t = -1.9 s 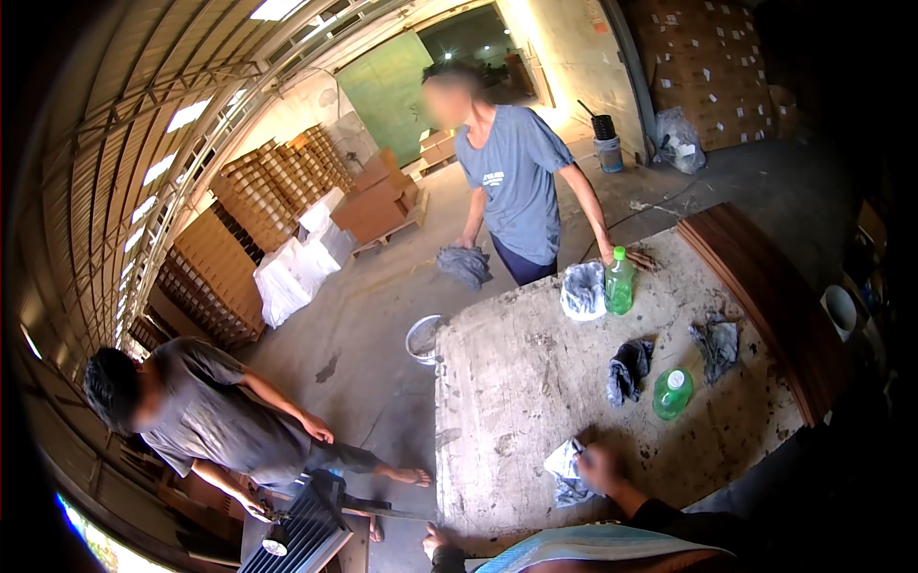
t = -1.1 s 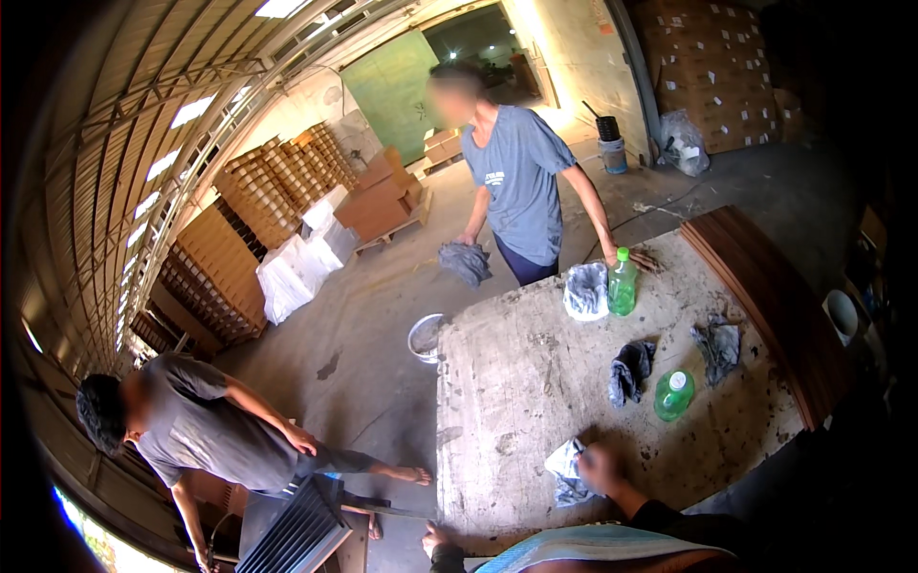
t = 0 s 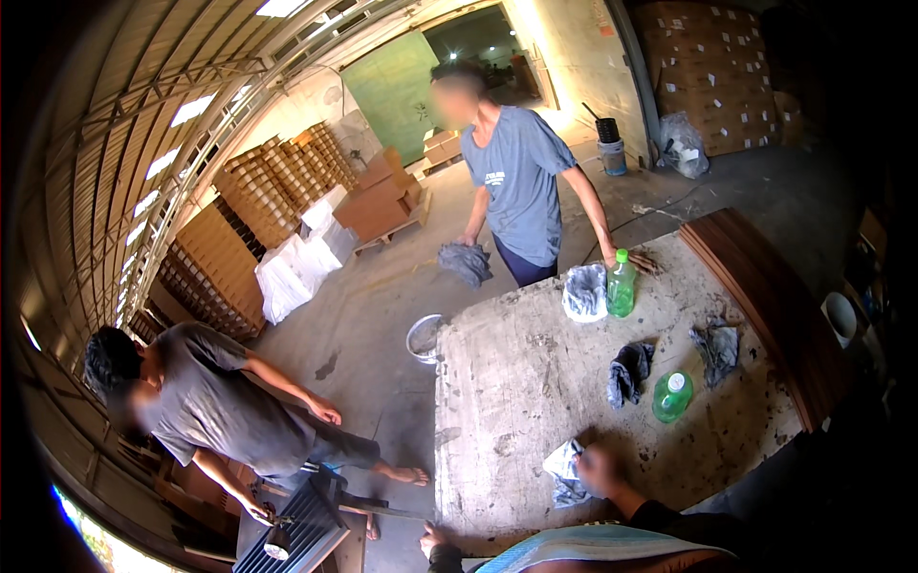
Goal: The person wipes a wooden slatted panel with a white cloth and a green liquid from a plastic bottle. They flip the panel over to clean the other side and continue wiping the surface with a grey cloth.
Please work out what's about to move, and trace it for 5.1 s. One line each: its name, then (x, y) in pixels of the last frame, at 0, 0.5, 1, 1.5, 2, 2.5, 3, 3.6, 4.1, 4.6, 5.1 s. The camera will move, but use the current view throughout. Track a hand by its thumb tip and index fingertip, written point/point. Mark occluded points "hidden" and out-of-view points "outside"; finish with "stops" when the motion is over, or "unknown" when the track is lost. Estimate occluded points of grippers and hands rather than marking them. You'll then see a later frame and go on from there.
right hand: (575, 458)/(588, 458) (575, 459)/(585, 452) (575, 459)/(586, 452) (576, 460)/(586, 452) (575, 460)/(586, 452) (577, 457)/(588, 458) (576, 458)/(587, 455) (576, 460)/(587, 452) (576, 458)/(587, 456) (577, 458)/(587, 453) (590, 427)/(565, 427)

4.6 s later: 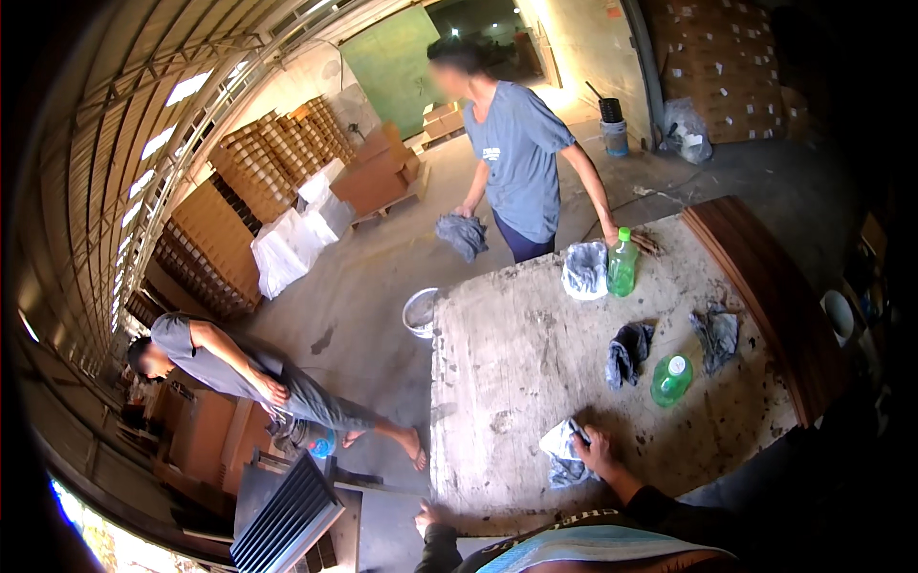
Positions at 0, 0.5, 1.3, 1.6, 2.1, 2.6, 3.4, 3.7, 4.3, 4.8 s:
white stained cloth: (564, 451) (556, 436) (697, 433) (726, 385) stops
dark grey cloth: (627, 352) (627, 352) (627, 352) (627, 352) (593, 392) (514, 457) (529, 444) (541, 461) (537, 458) (542, 476)
left hand: (418, 498)/(427, 517) (428, 500)/(416, 509) (531, 503)/(538, 498) (536, 497)/(540, 492) (520, 515)/(521, 506) (495, 468)/(493, 454) (487, 491)/(491, 481) (514, 509)/(513, 497) (511, 496)/(509, 491) (500, 480)/(495, 480)
right hand: (571, 438)/(581, 433) (586, 407)/(561, 406) (708, 415)/(707, 402) (667, 391)/(667, 380) (583, 392)/(591, 375) (519, 477)/(521, 430) (576, 439)/(564, 436) (584, 466)/(578, 458) (570, 476)/(569, 461) (560, 440)/(561, 430)

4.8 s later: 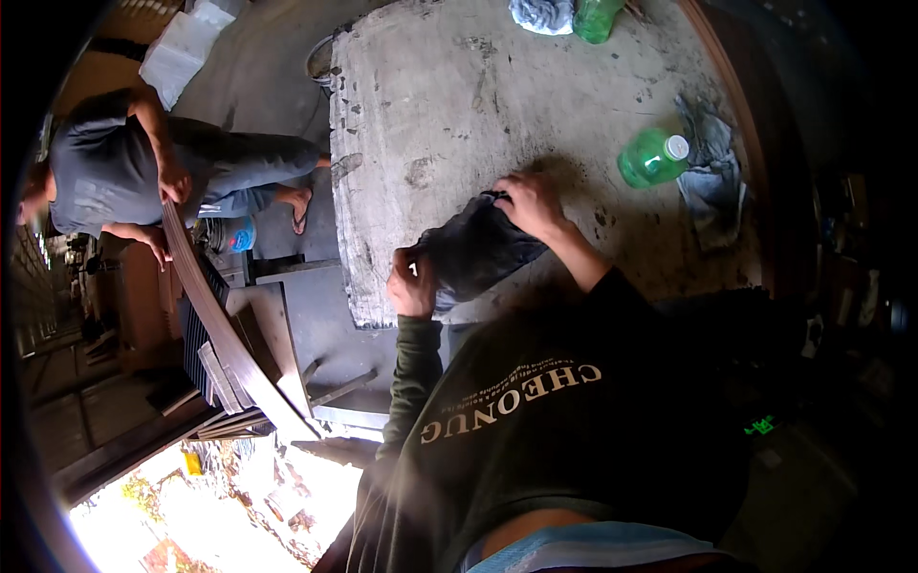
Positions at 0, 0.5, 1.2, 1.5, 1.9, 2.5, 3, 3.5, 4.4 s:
dark grey cloth: (476, 249) (460, 260) (407, 227) (392, 100) (349, 99) (386, 113) (354, 138) (380, 301) (393, 262)
wooden slatted panel: (227, 332) (227, 332) (395, 181) (383, 196) (372, 182) (386, 181) (372, 214) (338, 231) (384, 198)
left hand: (424, 255)/(418, 254) (392, 276)/(368, 269) (358, 331)/(363, 329) (358, 323)/(359, 312) (359, 322)/(360, 314) (364, 328)/(364, 318) (353, 330)/(351, 316) (353, 319)/(334, 306) (339, 209)/(352, 212)
right hand: (498, 202)/(500, 189) (502, 197)/(508, 186) (420, 250)/(392, 235) (369, 113)/(363, 90) (341, 119)/(325, 102) (376, 129)/(362, 107) (348, 149)/(334, 126) (389, 333)/(359, 316) (402, 288)/(377, 263)

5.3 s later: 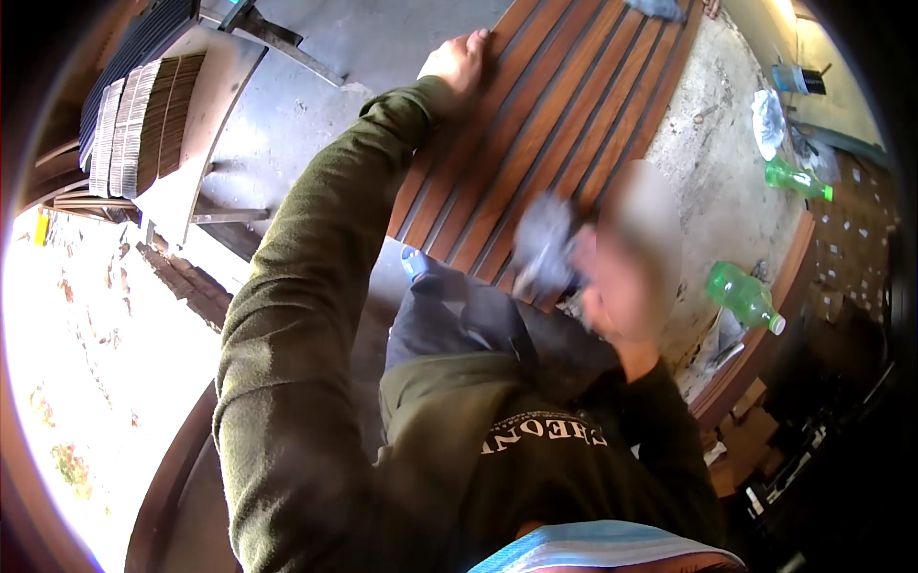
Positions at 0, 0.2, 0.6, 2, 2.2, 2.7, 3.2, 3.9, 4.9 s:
dark grey cloth: (548, 249) (577, 124) (526, 216) (652, 149) (617, 164) (607, 199) (501, 303) (542, 265) (603, 122)
wooden slatted panel: (552, 115) (545, 122) (563, 102) (539, 120) (532, 122) (536, 127) (548, 115) (557, 109) (533, 134)
right hand: (590, 283)/(573, 250) (603, 156)/(591, 122) (561, 225)/(550, 221) (627, 136)/(640, 129) (601, 153)/(614, 152) (602, 218)/(616, 210) (445, 306)/(450, 296) (480, 290)/(486, 279) (626, 108)/(655, 88)

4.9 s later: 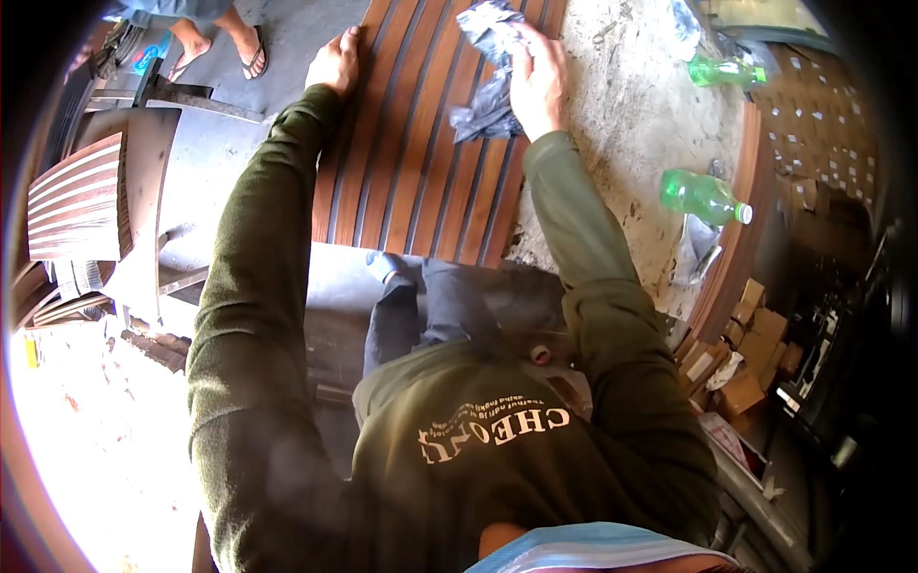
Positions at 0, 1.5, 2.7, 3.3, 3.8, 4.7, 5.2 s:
dark grey cloth: (492, 72) outside (463, 40) outside (480, 16) outside outside
wooden slatted panel: (438, 107) (455, 62) (452, 39) (456, 32) (473, 34) (478, 6) outside
left hand: (355, 26)/(351, 35) (339, 70)/(330, 81) (333, 65)/(328, 74) (346, 61)/(345, 29) (377, 61)/(373, 35) (364, 65)/(360, 45) (352, 89)/(354, 64)
right hand: (509, 50)/(534, 23) outside (468, 24)/(472, 12) outside (477, 8)/(486, 0) outside outside

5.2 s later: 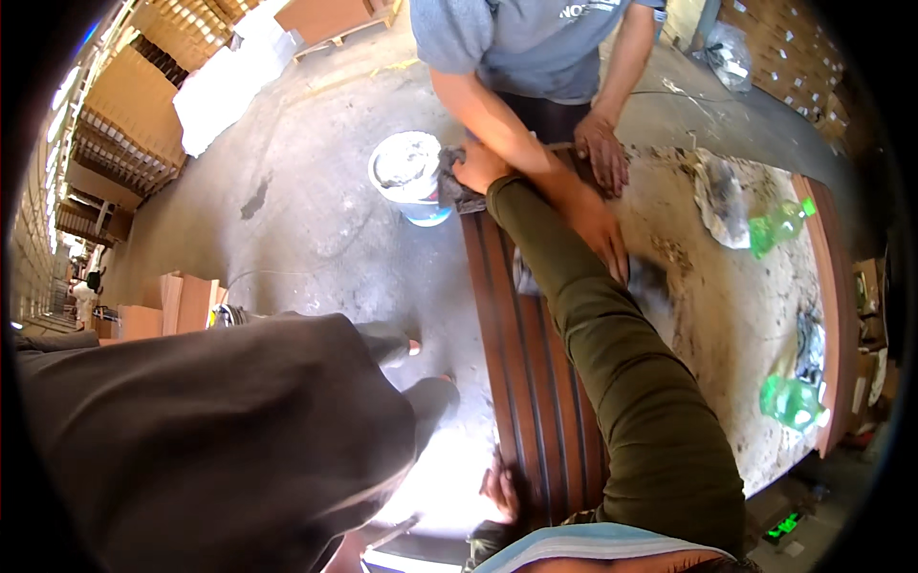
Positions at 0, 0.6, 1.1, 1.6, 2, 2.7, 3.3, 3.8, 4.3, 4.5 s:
dark grey cloth: (460, 179) (499, 314) (542, 505) (573, 568) (564, 493) (583, 409) (592, 428) (587, 467) (551, 447) (568, 557)
wooden slatted panel: (534, 329) (561, 363) (576, 391) (577, 411) (579, 412) (567, 384) (571, 389) (575, 410) (575, 441) (584, 436)
left hand: (502, 471)/(493, 449) (503, 454)/(495, 432) (505, 424)/(486, 396) (505, 421)/(497, 399) (509, 436)/(493, 413) (514, 455)/(500, 435) (513, 457)/(497, 436) (513, 455)/(500, 434) (509, 446)/(497, 426) (511, 440)/(499, 419)
right hand: (456, 161)/(463, 149) (491, 299)/(491, 275) (536, 504)/(537, 485) (566, 571)/(566, 556) (561, 489)/(564, 472) (584, 395)/(587, 372) (588, 419)/(585, 398) (595, 467)/(594, 451) (556, 444)/(554, 424) (582, 555)/(577, 543)

